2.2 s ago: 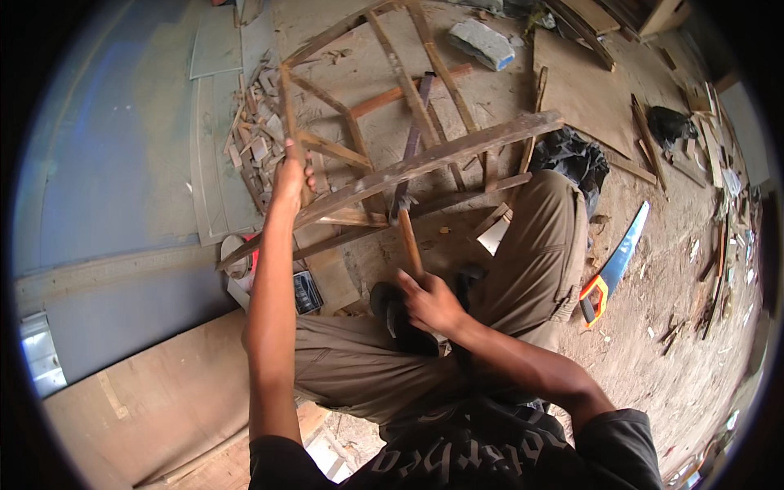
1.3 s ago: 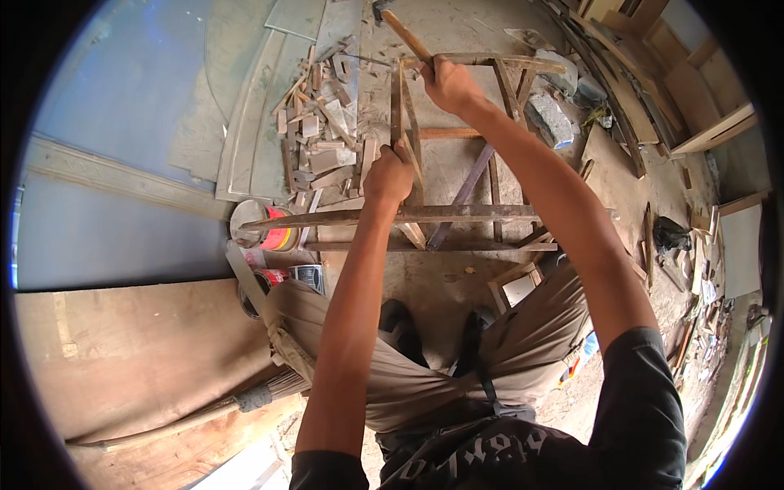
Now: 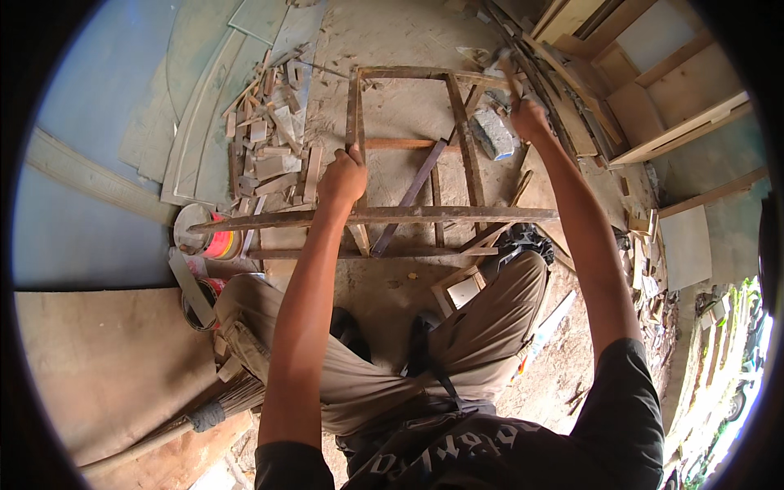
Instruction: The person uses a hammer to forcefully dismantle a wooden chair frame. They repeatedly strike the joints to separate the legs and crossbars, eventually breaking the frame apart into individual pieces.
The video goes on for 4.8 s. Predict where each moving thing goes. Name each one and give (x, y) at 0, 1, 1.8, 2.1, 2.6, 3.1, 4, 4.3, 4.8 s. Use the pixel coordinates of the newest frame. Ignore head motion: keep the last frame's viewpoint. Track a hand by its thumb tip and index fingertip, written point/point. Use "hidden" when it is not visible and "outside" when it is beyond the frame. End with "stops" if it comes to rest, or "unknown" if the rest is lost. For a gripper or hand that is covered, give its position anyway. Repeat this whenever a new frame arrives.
claw hammer with wooden handle: (512, 83) (440, 46) (398, 95) (413, 193) (389, 202) (380, 218) (374, 115) (383, 104) (374, 123)
right hand: (509, 94)/(519, 110) (447, 66)/(459, 77) (414, 128)/(433, 146) (439, 246)/(452, 252) (417, 261)/(428, 248) (411, 253)/(427, 248) (396, 164)/(404, 158) (397, 142)/(409, 146) (390, 141)/(409, 143)

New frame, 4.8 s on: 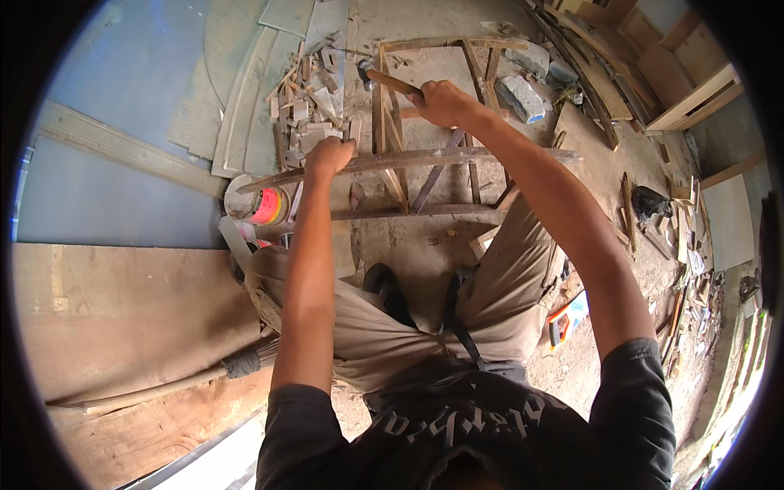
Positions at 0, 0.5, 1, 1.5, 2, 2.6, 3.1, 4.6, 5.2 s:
claw hammer with wooden handle: (394, 85) (389, 107) (446, 154) (438, 226) (436, 213) (457, 219) (443, 218) (437, 213) (441, 202)
wooden chair frame: (429, 132) (425, 129) (425, 133) (428, 135) (430, 131) (431, 132) (436, 119) (443, 105) (436, 100)
left hand: (349, 141)/(335, 145) (348, 142)/(335, 147) (332, 137)/(330, 136) (371, 127)/(359, 115) (396, 142)/(369, 168) (384, 136)/(372, 144) (389, 109)/(378, 116) (406, 88)/(407, 99) (411, 97)/(395, 108)
right hand: (409, 97)/(429, 100) (401, 116)/(419, 121) (436, 189)/(448, 204) (432, 245)/(443, 267) (433, 237)/(434, 261) (448, 240)/(455, 253) (436, 243)/(444, 257) (425, 234)/(433, 253) (441, 214)/(436, 237)

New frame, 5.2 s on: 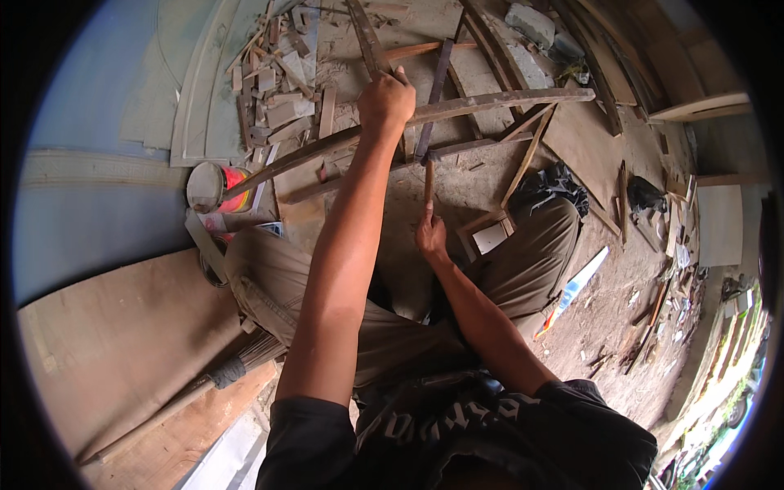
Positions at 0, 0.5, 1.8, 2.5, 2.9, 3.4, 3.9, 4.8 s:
claw hammer with wooden handle: (429, 187) (434, 193) (438, 179) (436, 185) (432, 189) (439, 188) (455, 176) (438, 189)
left hand: (401, 71)/(380, 83) (400, 74)/(381, 85) (395, 63)/(389, 81) (400, 70)/(390, 83) (406, 64)/(420, 75) (405, 66)/(422, 77) (407, 69)/(394, 86) (393, 65)/(383, 83)
right hand: (429, 201)/(422, 225) (432, 206)/(427, 230) (440, 196)/(430, 220) (436, 200)/(433, 223) (433, 204)/(434, 224) (442, 205)/(434, 224) (447, 199)/(436, 220) (438, 202)/(435, 226)

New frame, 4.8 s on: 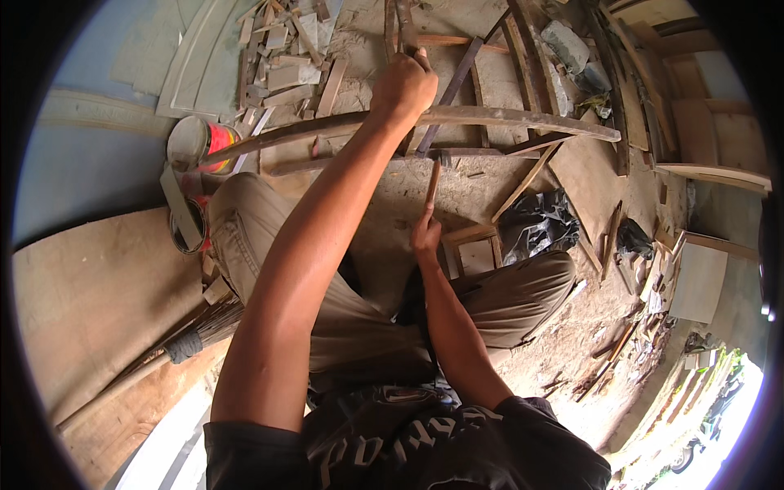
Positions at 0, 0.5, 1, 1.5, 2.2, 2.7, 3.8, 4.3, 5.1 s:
claw hammer with wooden handle: (432, 189) (440, 183) (452, 189) (431, 176) (426, 178) (464, 187) (429, 186) (466, 179) (447, 180)
right hand: (429, 203)/(421, 226) (435, 199)/(422, 223) (438, 208)/(422, 226) (431, 199)/(421, 224) (427, 205)/(418, 229) (445, 202)/(424, 219) (426, 199)/(418, 226) (456, 194)/(435, 217) (435, 201)/(419, 221)

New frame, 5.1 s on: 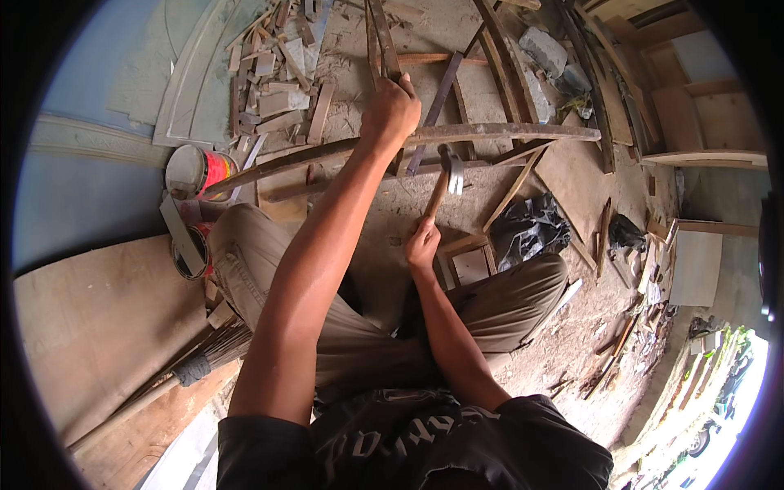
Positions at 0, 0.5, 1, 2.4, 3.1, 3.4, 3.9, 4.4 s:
claw hammer with wooden handle: (437, 194) (414, 191) (456, 198) (426, 199) (426, 203) (438, 193) (529, 180) outside
wooden chair frame: (441, 96) (435, 92) (438, 94) (444, 94) (446, 93) (435, 87) (434, 87) (430, 76)
left hand: (406, 76)/(388, 91) (403, 81)/(385, 94) (405, 77)/(390, 92) (408, 73)/(401, 92) (415, 79)/(401, 93) (404, 77)/(400, 89) (356, 112)/(341, 131) (365, 113)/(351, 131)
right hand: (426, 215)/(413, 235) (416, 210)/(413, 238) (442, 213)/(424, 234) (422, 212)/(417, 233) (421, 214)/(417, 240) (433, 222)/(426, 242) (496, 246)/(481, 242) outside/(432, 14)

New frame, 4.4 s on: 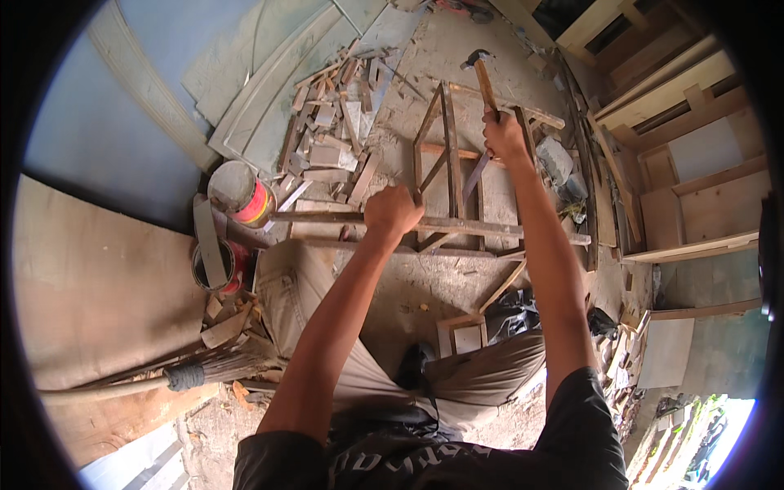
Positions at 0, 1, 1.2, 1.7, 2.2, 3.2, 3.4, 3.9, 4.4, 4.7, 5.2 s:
claw hammer with wooden handle: (485, 86) (463, 74) (453, 75) (537, 86) (556, 108) (561, 106) (565, 96) (586, 192) (566, 250) (570, 260) (568, 261)
wooden chair frame: (475, 179) (466, 173) (465, 176) (476, 176) (474, 179) (481, 184) (479, 181) (478, 185) (482, 188) (484, 192) (500, 205)
left hand: (419, 196)/(401, 206) (414, 193)/(393, 203) (411, 195)/(391, 203) (411, 190)/(391, 199) (403, 192)/(384, 201) (403, 190)/(383, 198) (403, 190)/(386, 199) (403, 189)/(383, 196) (402, 187)/(383, 190) (401, 186)/(379, 189) (484, 204)/(478, 186)
right hand: (487, 110)/(485, 124) (462, 100)/(473, 112) (460, 110)/(468, 118) (534, 106)/(534, 118) (547, 127)/(548, 146) (548, 119)/(546, 136) (561, 109)/(559, 134) (583, 222)/(571, 233) (569, 277)/(568, 284) (565, 287)/(566, 294) (565, 290)/(564, 302)

